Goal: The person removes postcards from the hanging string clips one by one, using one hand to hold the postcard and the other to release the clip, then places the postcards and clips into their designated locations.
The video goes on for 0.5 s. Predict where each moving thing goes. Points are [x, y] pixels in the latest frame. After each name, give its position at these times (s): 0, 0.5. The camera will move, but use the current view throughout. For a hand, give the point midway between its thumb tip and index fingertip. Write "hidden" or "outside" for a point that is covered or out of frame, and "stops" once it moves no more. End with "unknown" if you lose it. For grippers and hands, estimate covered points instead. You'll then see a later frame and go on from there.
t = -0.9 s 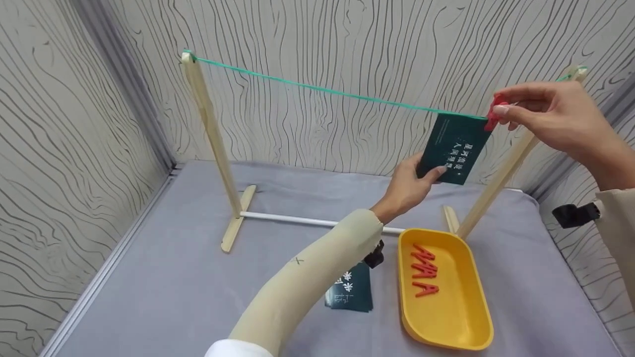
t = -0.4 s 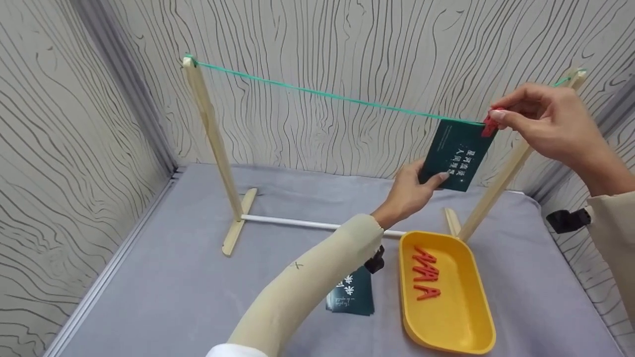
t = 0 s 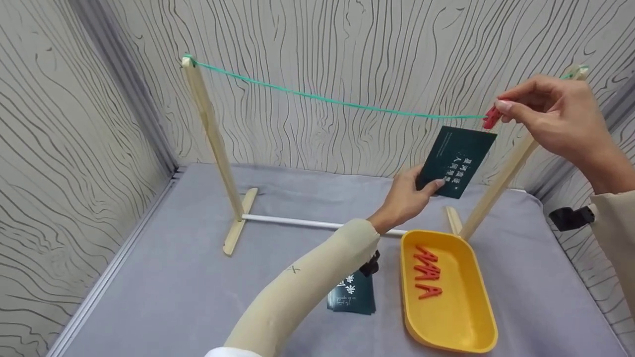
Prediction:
dark green postcard with white text: [455, 162] [445, 174]
left hand: [451, 182] [441, 193]

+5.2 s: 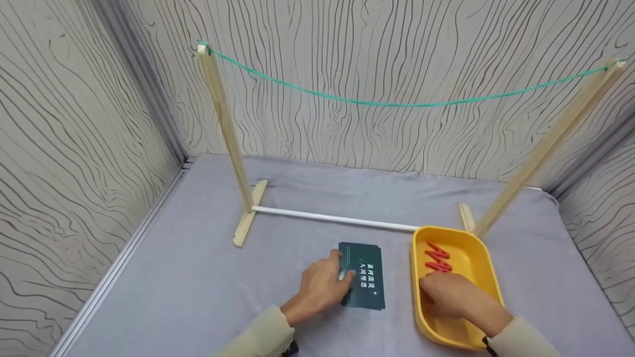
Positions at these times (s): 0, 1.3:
left hand: [354, 272] [304, 198]
right hand: [434, 313] [482, 235]

